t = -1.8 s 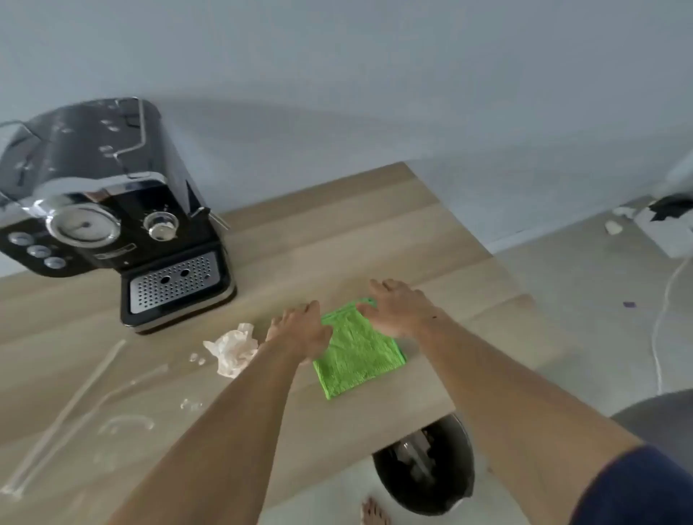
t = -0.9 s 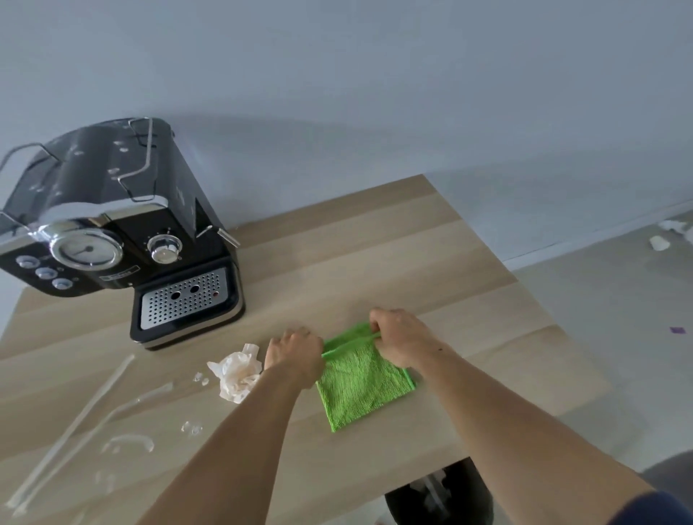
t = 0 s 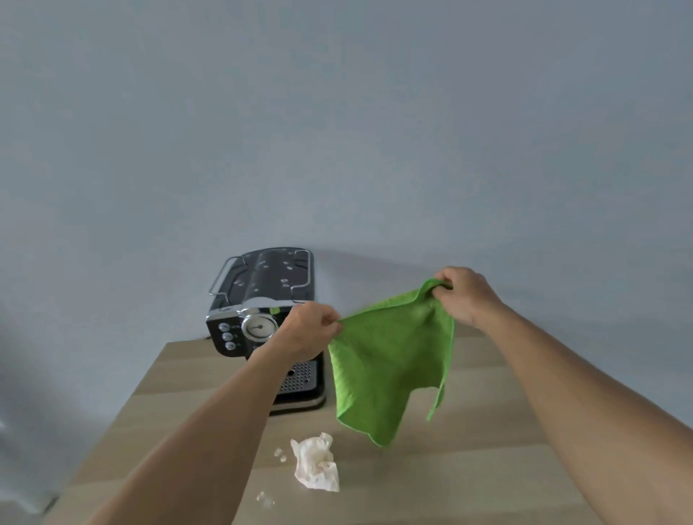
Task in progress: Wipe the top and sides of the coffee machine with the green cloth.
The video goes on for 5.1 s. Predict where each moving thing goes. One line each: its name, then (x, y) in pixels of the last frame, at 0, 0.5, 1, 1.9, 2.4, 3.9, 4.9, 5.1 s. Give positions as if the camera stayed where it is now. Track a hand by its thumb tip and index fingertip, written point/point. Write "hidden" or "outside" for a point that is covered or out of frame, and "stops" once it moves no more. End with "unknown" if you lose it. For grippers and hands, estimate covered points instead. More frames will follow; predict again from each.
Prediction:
green cloth: (388, 359) (316, 322) (244, 303) (258, 305) (261, 308) stops
left hand: (339, 322)/(340, 326) (257, 284)/(264, 286) (196, 254)/(218, 258) (224, 269)/(230, 253) (219, 284)/(222, 260) stops
right hand: (436, 288)/(433, 292) (377, 257)/(375, 276) (331, 242)/(331, 257) (244, 282)/(246, 271) (244, 287)/(238, 275) (232, 301)/(216, 288) (233, 295)/(219, 284) (236, 295)/(222, 283)

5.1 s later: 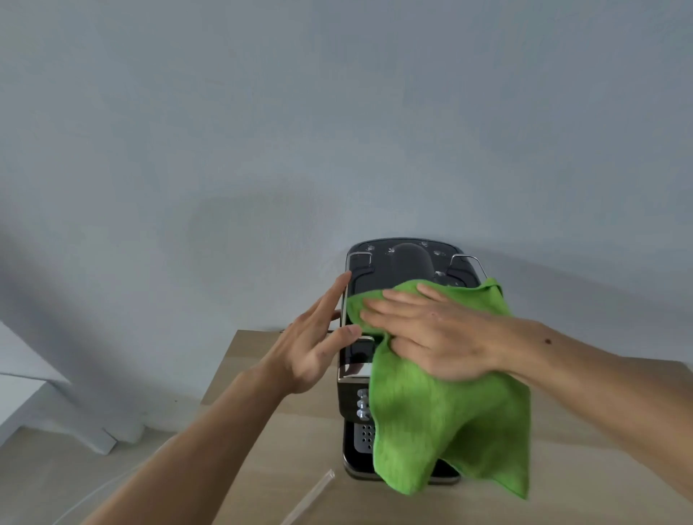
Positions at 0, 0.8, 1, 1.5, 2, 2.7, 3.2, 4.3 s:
green cloth: (446, 392) (445, 371) (444, 375) (442, 366) (441, 358) (444, 339) (446, 339) (438, 359)
left hand: (357, 320)/(350, 269) (357, 323)/(353, 268) (358, 322)/(352, 269) (360, 322)/(351, 258) (370, 317)/(354, 249) (364, 314)/(353, 250) (362, 314)/(355, 250) (359, 311)/(349, 256)
right hand: (387, 337)/(356, 306) (373, 316)/(348, 290) (366, 315)/(351, 282) (377, 295)/(372, 262) (389, 282)/(379, 254) (376, 252)/(349, 244) (368, 250)/(355, 236) (386, 273)/(384, 247)

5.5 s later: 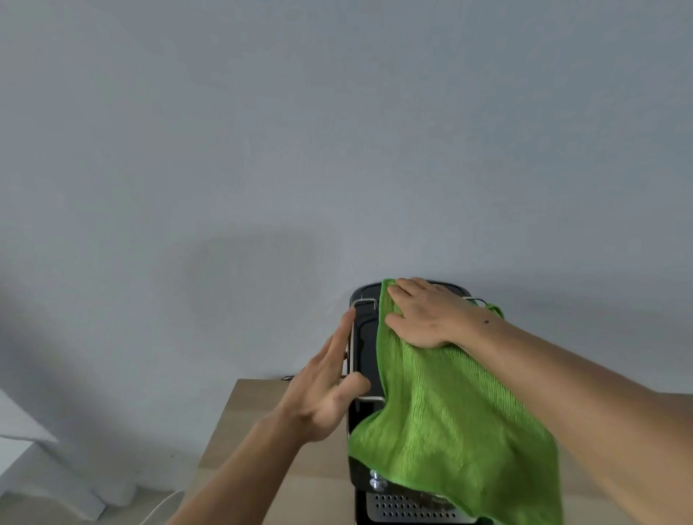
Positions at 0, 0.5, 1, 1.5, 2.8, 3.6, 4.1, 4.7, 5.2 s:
green cloth: (455, 413) (461, 393) (469, 421) (460, 524) (437, 478) (550, 501) (556, 451) (553, 433) (537, 425)
left hand: (365, 369)/(353, 306) (363, 368)/(353, 305) (362, 370)/(353, 308) (367, 376)/(361, 304) (403, 402)/(404, 332) (422, 394)/(412, 329) (435, 374)/(415, 332) (430, 369)/(416, 331) (429, 369)/(417, 336)
right hand: (387, 312)/(390, 282) (376, 300)/(370, 277) (403, 336)/(388, 304) (411, 418)/(397, 361) (438, 450)/(440, 404) (522, 401)/(484, 361) (494, 350)/(462, 319) (499, 344)/(467, 320) (486, 333)/(472, 302)

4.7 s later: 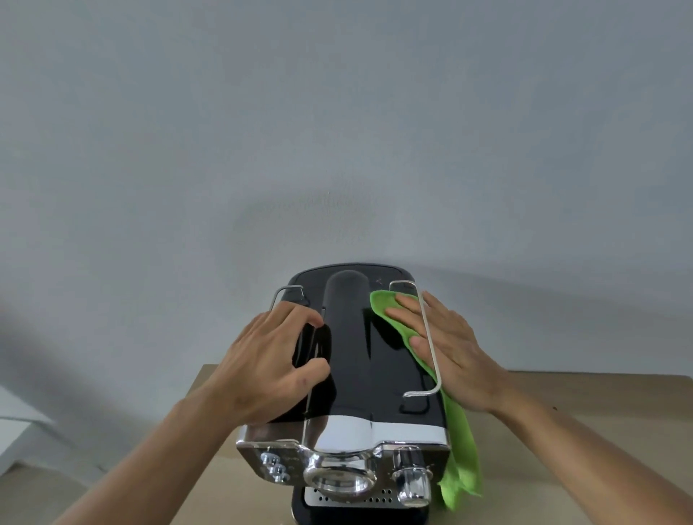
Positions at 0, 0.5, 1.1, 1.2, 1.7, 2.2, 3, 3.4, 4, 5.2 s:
green cloth: (457, 428) (452, 417) (426, 321) (456, 358) (382, 302) (360, 282) (368, 268) (385, 262) (296, 269) (403, 277)
left hand: (321, 362)/(327, 320) (321, 362)/(327, 325) (317, 361)/(327, 317) (317, 362)/(327, 316) (314, 363)/(326, 312) (312, 361)/(325, 311) (306, 334)/(295, 271) (305, 337)/(294, 270) (305, 326)/(287, 263) (293, 340)/(286, 271)
right hand: (411, 333)/(384, 307) (409, 320)/(399, 286) (440, 320)/(420, 316) (469, 305)/(450, 323) (355, 330)/(370, 326) (360, 314)/(364, 292) (365, 270)/(365, 269) (382, 264)/(385, 258) (297, 268)/(298, 271) (401, 278)/(381, 280)

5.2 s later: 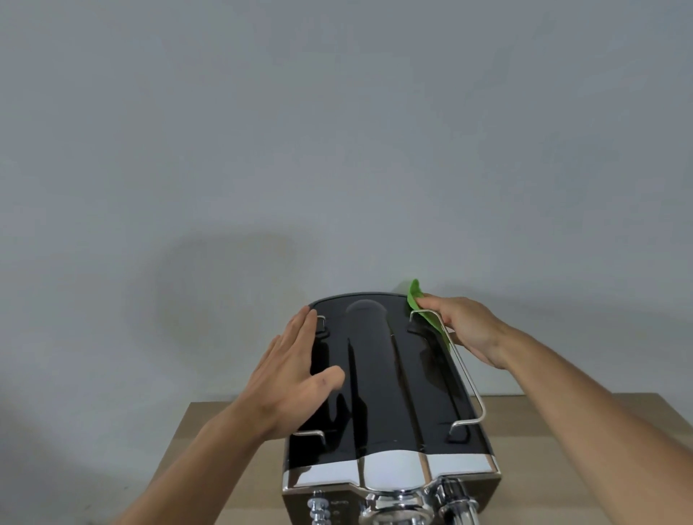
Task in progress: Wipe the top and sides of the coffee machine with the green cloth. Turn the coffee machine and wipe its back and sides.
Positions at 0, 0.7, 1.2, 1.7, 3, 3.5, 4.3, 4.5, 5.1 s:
green cloth: (424, 306) (479, 365) (387, 362) (367, 363) outside outside outside outside outside
black and chrome coffee machine: (384, 420) (384, 420) (384, 420) (384, 420) (384, 420) (384, 420) (384, 420) (384, 420) (376, 436)
left hand: (335, 373)/(314, 301) (335, 375)/(314, 302) (334, 372)/(315, 302) (330, 382)/(318, 304) (332, 348)/(313, 312) (336, 351)/(316, 311) (320, 352)/(291, 315) (302, 352)/(294, 332) (303, 356)/(307, 367)
right hand: (423, 308)/(402, 310) (432, 262)/(418, 242) (391, 357)/(380, 327) (385, 348)/(348, 318) (329, 503)/(306, 489) (529, 490)/(495, 439) outside (547, 429)/(566, 459) (449, 347)/(437, 353)

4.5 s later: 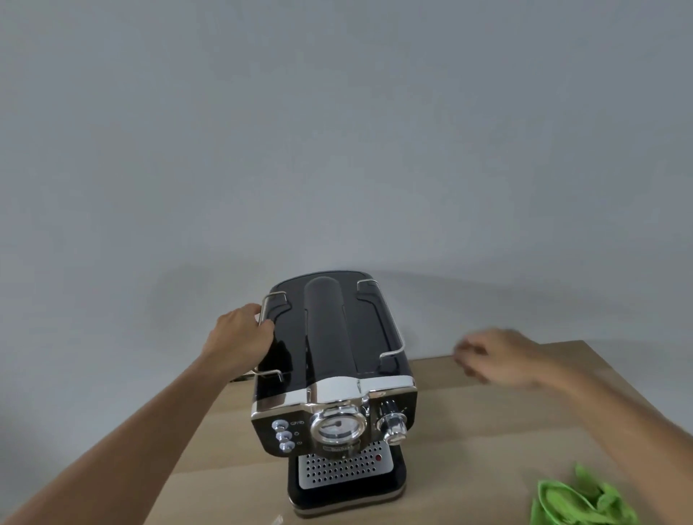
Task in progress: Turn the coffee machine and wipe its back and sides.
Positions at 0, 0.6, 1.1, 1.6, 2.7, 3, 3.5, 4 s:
green cloth: (583, 504) (583, 504) (583, 504) (583, 504) (583, 504) (583, 504) (583, 504) outside
black and chrome coffee machine: (336, 388) (334, 385) (300, 379) (326, 378) (310, 376) (309, 387) stops
left hand: (264, 319)/(259, 306) (266, 323)/(270, 331) (263, 273)/(248, 301) (309, 271)/(298, 292) (314, 274)/(308, 291) (324, 298)/(311, 274) (364, 330)/(346, 291) (399, 351)/(368, 306)
right hand: (456, 357)/(468, 376) (385, 305)/(376, 311) (374, 305)/(363, 309) (352, 352)/(333, 353) (299, 370)/(285, 368) (317, 390)/(297, 379) (488, 423)/(477, 419) outside

